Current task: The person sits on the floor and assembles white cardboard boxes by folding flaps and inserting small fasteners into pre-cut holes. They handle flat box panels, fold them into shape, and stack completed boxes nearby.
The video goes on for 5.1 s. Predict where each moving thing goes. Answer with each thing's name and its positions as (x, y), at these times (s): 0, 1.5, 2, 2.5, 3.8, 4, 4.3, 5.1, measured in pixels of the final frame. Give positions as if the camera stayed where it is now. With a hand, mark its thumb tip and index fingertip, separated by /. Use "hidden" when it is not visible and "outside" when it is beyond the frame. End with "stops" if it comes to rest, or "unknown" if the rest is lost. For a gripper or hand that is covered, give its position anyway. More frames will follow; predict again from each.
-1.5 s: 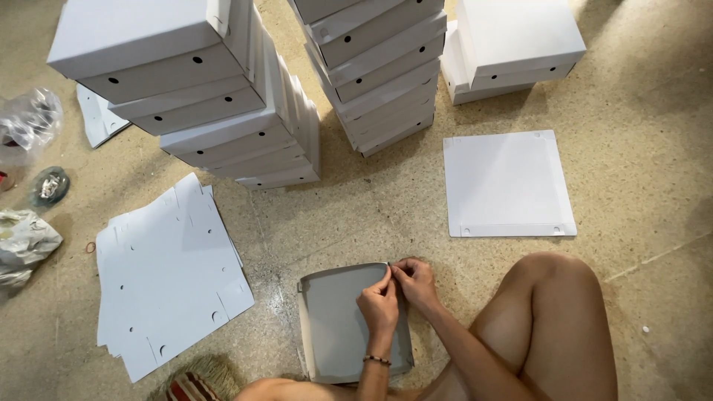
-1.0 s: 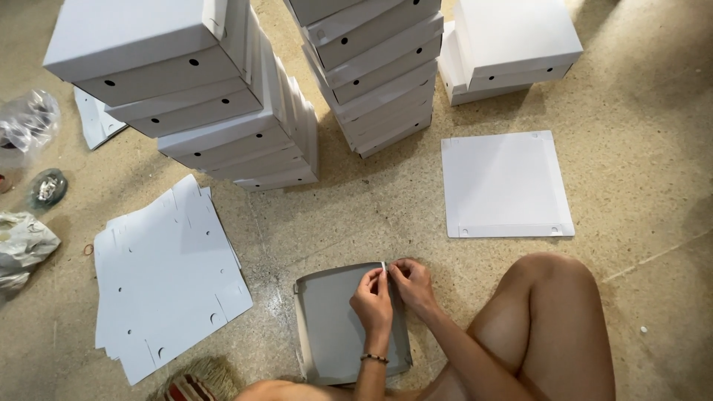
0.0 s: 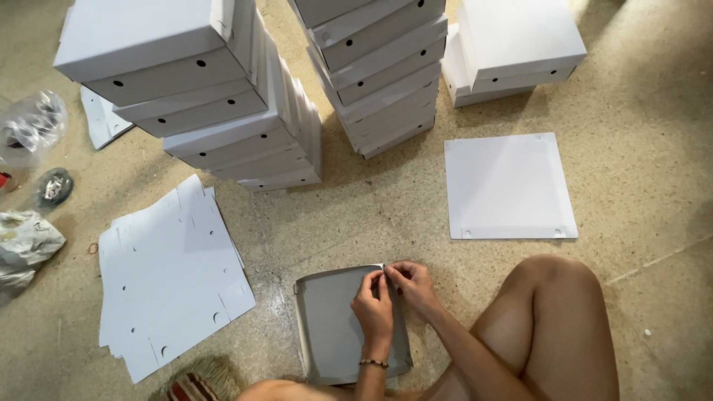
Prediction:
shallow white cardboard box lid: (345, 324) (340, 313) (351, 303) (456, 205) (466, 183) stops
foldable cardboard box base with holes: (175, 276) (175, 276) (175, 276) (175, 276) (175, 276) (171, 287) (111, 303) (320, 261)
left hand: (383, 276)/(384, 274) (386, 276)/(384, 262) (383, 296)/(375, 267) (285, 344)/(280, 334) (195, 362)/(191, 356) (186, 370)/(179, 370) (147, 394)/(143, 391) (272, 355)/(244, 339)
right hand: (388, 269)/(384, 272) (388, 275)/(380, 266) (391, 276)/(390, 253) (490, 195)/(497, 186) (240, 329)/(217, 317) (231, 329)/(219, 325) (101, 310)/(114, 304) (397, 273)/(396, 278)

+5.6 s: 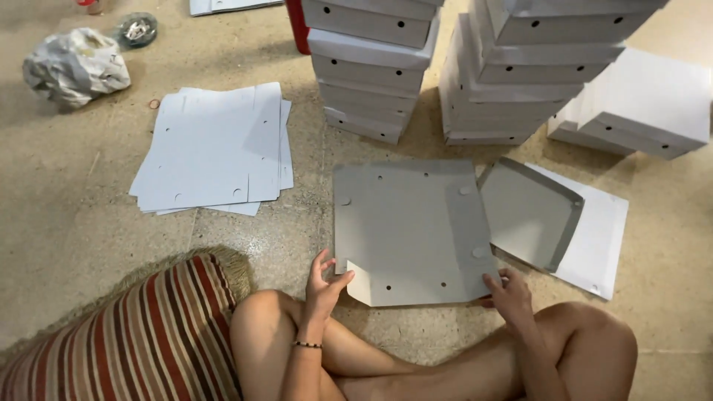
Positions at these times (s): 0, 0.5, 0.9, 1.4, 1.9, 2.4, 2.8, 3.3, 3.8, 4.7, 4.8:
foldable cardboard box base with holes: (412, 233) (407, 224) (404, 217) (412, 242) (419, 237) (414, 223) (409, 230) (392, 239) (393, 242) stops
left hand: (352, 271)/(325, 251) (354, 277)/(333, 255) (354, 266)/(335, 246) (398, 307)/(356, 274) (411, 327)/(419, 294) (451, 274)/(444, 267) (448, 266)/(453, 253) (464, 287)/(467, 274) (471, 292)/(475, 277) (490, 298)/(497, 273) (492, 295)/(500, 271)
right hand: (484, 275)/(490, 277) (495, 257)/(494, 258) (497, 257)/(499, 241) (431, 299)/(433, 286) (468, 297)/(468, 299) (456, 305)/(454, 289) (472, 294)/(465, 292) (471, 286)/(466, 282) (476, 285)/(470, 279) (484, 297)/(484, 279) (485, 295)/(484, 277)

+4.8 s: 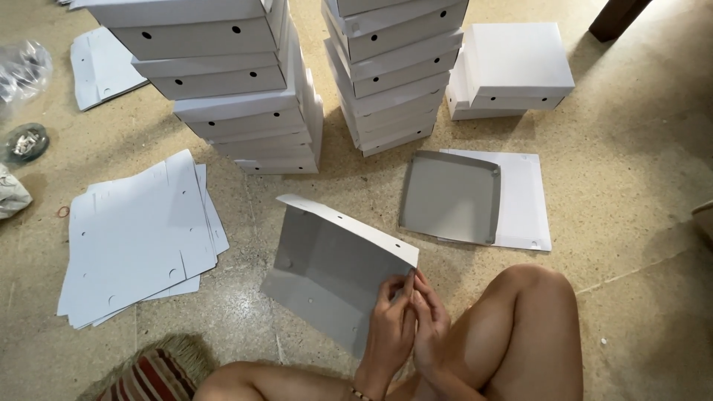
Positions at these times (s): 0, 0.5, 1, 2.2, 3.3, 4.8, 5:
foldable cardboard box base with holes: (334, 273) (341, 263) (344, 267) (339, 255) (346, 248) (308, 270) (310, 276)
left hand: (413, 297)/(416, 270) (362, 328)/(371, 301) (375, 351)/(380, 361) (369, 317)/(362, 318) (397, 289)/(383, 299) (372, 323)/(358, 291) (342, 325)/(355, 309)
right hand: (417, 295)/(414, 276) (417, 272)/(421, 257) (400, 299)/(398, 298) (390, 306)/(388, 309) (386, 301)/(387, 311) (409, 280)/(407, 262) (413, 282)/(414, 268)

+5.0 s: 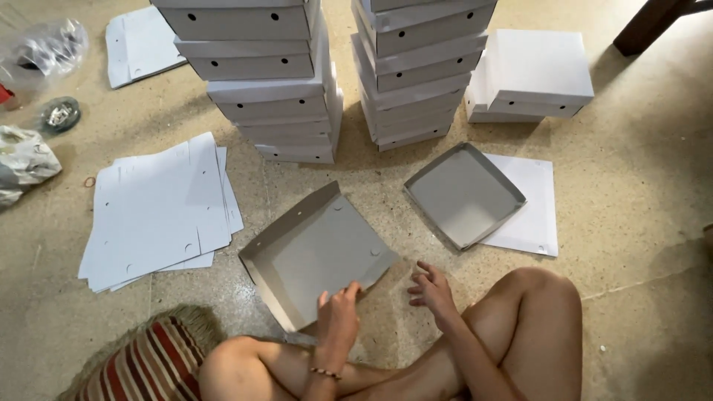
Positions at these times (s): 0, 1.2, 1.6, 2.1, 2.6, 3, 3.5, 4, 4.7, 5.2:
foldable cardboard box base with holes: (319, 260) (328, 265) (322, 271) (321, 272) (312, 279) (338, 271) (329, 285) (331, 288) (321, 291) (321, 290)
left hand: (345, 309)/(358, 294) (359, 307)/(348, 281) (365, 309)/(360, 278) (374, 314)/(368, 282) (368, 320)/(365, 298) (339, 341)/(355, 328) (383, 308)/(399, 293) (404, 312)/(399, 314) (365, 288)/(369, 276) (370, 294)/(380, 269)
right hand: (416, 273)/(418, 261) (383, 296)/(391, 295) (370, 296)/(375, 289) (370, 300)/(371, 291) (370, 306)/(364, 298) (412, 277)/(427, 255) (408, 269)/(417, 283) (389, 276)/(396, 284) (383, 291)/(392, 285) (387, 284)/(393, 275)

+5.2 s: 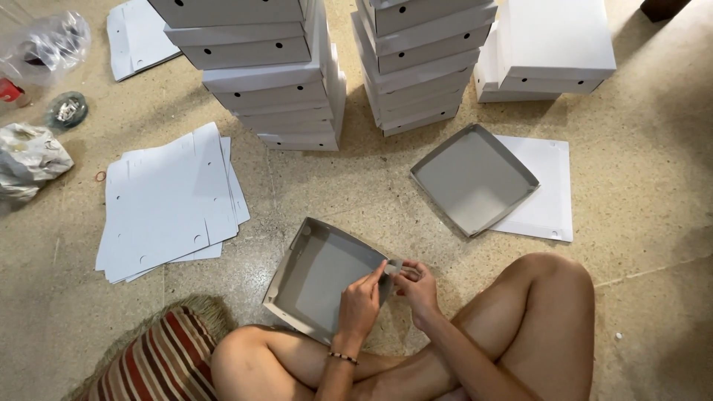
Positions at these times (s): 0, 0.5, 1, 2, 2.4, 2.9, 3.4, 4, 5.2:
shallow white cardboard box lid: (475, 180) (475, 180) (475, 180) (457, 188) (381, 249) (339, 252) (344, 254) (346, 254) (351, 250)
foldable cardboard box base with holes: (326, 281) (331, 279) (337, 279) (350, 251) (343, 308) (343, 308) (343, 308) hidden hidden
left hand: (374, 284)/(384, 259) (384, 284)/(391, 261) (402, 281)/(403, 265) (387, 296)/(376, 272) (321, 310)/(321, 295) (296, 296)/(285, 286) (299, 292)/(292, 283) (292, 284)/(290, 275) (294, 277)/(293, 270)
right hand: (392, 274)/(398, 265) (395, 270)/(404, 267) (408, 273)/(403, 264) (469, 233)/(472, 226) (447, 288)/(445, 290) (399, 281)/(391, 275) (389, 299)/(403, 279) (386, 306)/(398, 290) (410, 276)/(415, 266)

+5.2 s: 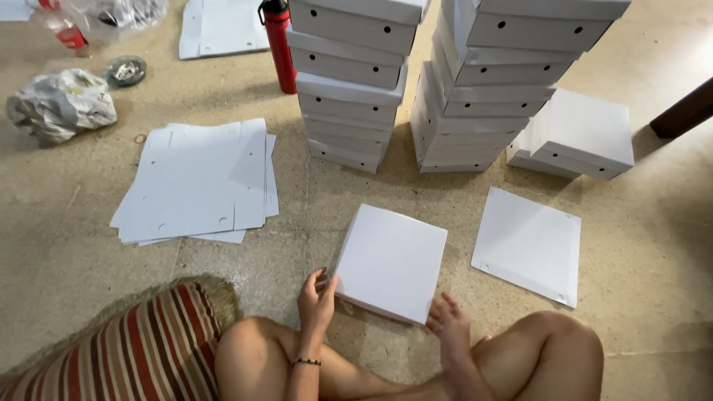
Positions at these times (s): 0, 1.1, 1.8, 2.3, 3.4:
shallow white cardboard box lid: (391, 263) (396, 299) (394, 301) (394, 303) (390, 294)
left hand: (333, 276)/(327, 270) (360, 249)/(353, 248) (357, 246)/(351, 254) (352, 248)/(362, 250) (344, 283)/(339, 286)
right hand: (439, 301)/(441, 294) (432, 252)/(436, 257) (429, 253)/(433, 262) (429, 258)/(421, 254) (427, 313)/(424, 293)

